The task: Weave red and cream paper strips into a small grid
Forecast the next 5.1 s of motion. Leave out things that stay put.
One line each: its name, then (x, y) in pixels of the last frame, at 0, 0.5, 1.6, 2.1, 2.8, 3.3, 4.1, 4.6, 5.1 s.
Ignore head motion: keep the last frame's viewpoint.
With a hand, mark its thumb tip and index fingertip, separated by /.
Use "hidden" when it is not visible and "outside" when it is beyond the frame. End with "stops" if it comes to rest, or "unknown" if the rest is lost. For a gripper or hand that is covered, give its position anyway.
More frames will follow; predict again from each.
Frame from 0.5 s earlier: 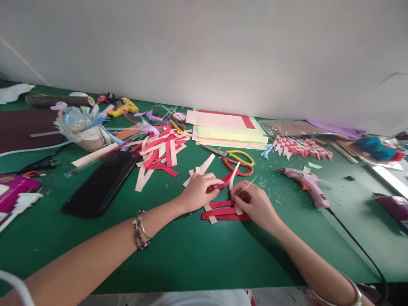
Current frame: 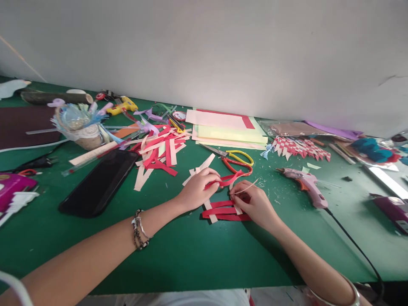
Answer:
folded red paper strip: (221, 182) (224, 178) (223, 174) (221, 172) (222, 176) (220, 176) (222, 175) (220, 176) (217, 174)
left hand: (218, 182)/(221, 187) (219, 182)/(220, 189) (214, 173)/(216, 179) (216, 176)/(217, 175) (215, 177)/(215, 178) (215, 175)/(216, 179) (215, 176)/(215, 180) stops

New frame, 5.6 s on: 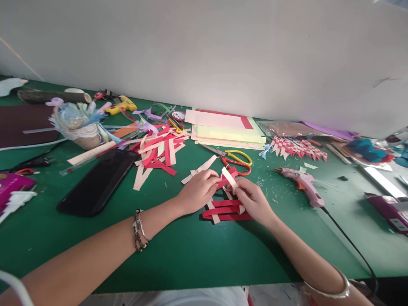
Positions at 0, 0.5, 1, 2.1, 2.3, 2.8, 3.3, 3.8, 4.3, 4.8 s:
folded red paper strip: (224, 203) (224, 203) (224, 203) (224, 203) (224, 203) (224, 203) (224, 203) (224, 203) (224, 203) (237, 203)
folded red paper strip: (226, 213) (226, 213) (232, 218) (236, 218) (236, 220) (236, 224) (233, 225) (232, 224) (232, 222) (236, 219)
left hand: (218, 184)/(224, 185) (220, 188)/(224, 184) (218, 212)/(227, 189) (225, 218)/(223, 201) (223, 217)/(222, 203) (224, 222)/(223, 203) (223, 230)/(228, 202) (220, 223)/(227, 201) (218, 221)/(228, 205) (216, 218)/(227, 202)
right hand: (235, 188)/(231, 196) (233, 189)/(228, 192) (234, 189)/(232, 195) (243, 198)/(243, 197) (242, 218)/(241, 215) (243, 226)/(239, 225) (243, 225)/(240, 227) (244, 222)/(243, 227) (245, 222)/(244, 226) (255, 208)/(252, 209)

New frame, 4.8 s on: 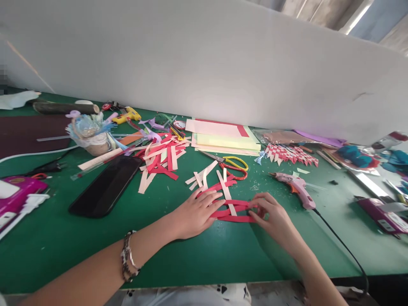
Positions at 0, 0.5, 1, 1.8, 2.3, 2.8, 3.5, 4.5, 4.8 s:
folded red paper strip: (233, 202) (229, 199) (221, 196) stops
folded red paper strip: (233, 218) (224, 209) (232, 213) (233, 213) (230, 208) (222, 211) stops
folded cream paper strip: (203, 184) (203, 184) (203, 184) (203, 184) (203, 184) (207, 193) (208, 193) (208, 190) (207, 194)
folded cream paper strip: (203, 173) (203, 173) (203, 173) (203, 173) (203, 173) (203, 173) (206, 173) (192, 168) (192, 168)
left hand: (215, 219)/(225, 204) (219, 218)/(228, 200) (221, 241)/(228, 220) (223, 239)/(228, 221) (224, 233)/(226, 218) (216, 221)/(210, 194) (214, 210)/(212, 185) (213, 230)/(217, 197) (207, 245)/(216, 207)
right hand: (251, 209)/(249, 210) (239, 212)/(232, 211) (240, 213)/(231, 215) (240, 205)/(241, 212) (239, 206)/(236, 211) (238, 211)/(233, 215) (227, 221)/(222, 190) (228, 223)/(225, 189) (235, 223)/(232, 192)

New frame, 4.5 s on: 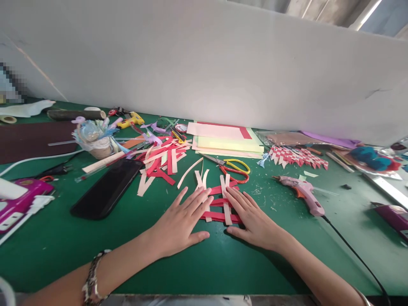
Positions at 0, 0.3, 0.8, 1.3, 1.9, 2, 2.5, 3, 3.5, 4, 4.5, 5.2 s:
left hand: (209, 236)/(215, 201) (202, 252)/(214, 212) (199, 258)/(215, 220) (199, 243)/(211, 224) (194, 261)/(212, 226) (194, 261)/(211, 225) (194, 259)/(211, 226) stops
right hand: (227, 229)/(224, 193) (234, 229)/(231, 196) (239, 225)/(234, 195) (243, 223)/(239, 218) (239, 227)/(232, 209) (239, 225)/(232, 210) (241, 209)/(235, 204) (243, 213)/(236, 214) (241, 219)/(234, 220) (243, 229)/(244, 234) (244, 223)/(243, 223) (240, 217)/(237, 219)

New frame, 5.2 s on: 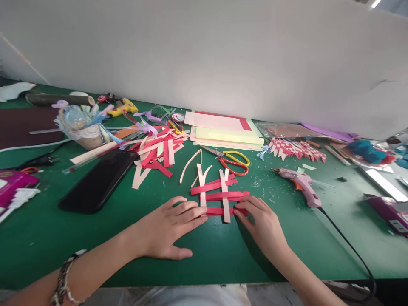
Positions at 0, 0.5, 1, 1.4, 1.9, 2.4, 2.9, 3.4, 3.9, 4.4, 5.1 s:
folded red paper strip: (219, 212) (220, 212) (222, 215) (225, 215) (226, 215) (227, 215) (229, 214) (223, 211) stops
left hand: (193, 255)/(209, 221) (195, 258)/(210, 221) (191, 264)/(209, 222) (190, 265)/(209, 223) (187, 276)/(207, 226) (207, 223)/(208, 216) (207, 220)/(207, 218) (211, 218)/(210, 189) (211, 217)/(210, 190) (211, 217)/(209, 190) (210, 218)/(212, 194)
right hand: (239, 210)/(236, 212) (238, 210)/(233, 210) (242, 209)/(237, 214) (247, 210)/(241, 214) (248, 211)/(242, 217) (247, 212)/(242, 218) (250, 219)/(242, 195) (238, 228)/(227, 204) (240, 223)/(231, 206) (235, 216)/(228, 201) (236, 201)/(234, 200)

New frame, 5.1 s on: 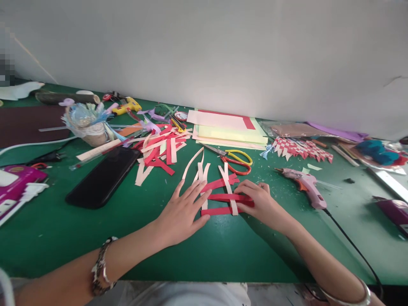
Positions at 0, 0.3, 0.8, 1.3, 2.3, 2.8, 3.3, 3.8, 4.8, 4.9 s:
folded cream paper strip: (204, 190) (204, 190) (204, 190) (204, 190) (204, 190) (204, 190) (204, 190) (204, 190) (194, 187) (195, 188)
folded cream paper strip: (190, 162) (190, 162) (190, 158) (188, 155) (184, 153) stops
left hand: (210, 216)/(213, 193) (210, 215)/(213, 191) (207, 207)/(207, 182) (195, 194)/(195, 174) (206, 198)/(209, 176) (206, 197)/(209, 176) (205, 198)/(208, 177) (202, 199)/(205, 182) (194, 179)/(198, 170) (192, 176)/(198, 170)
right hand: (237, 200)/(235, 199) (237, 198)/(236, 202) (237, 195)/(230, 191) (229, 194)/(224, 191) (227, 182)/(228, 179) (228, 181)/(228, 176) (232, 179)/(230, 181) stops

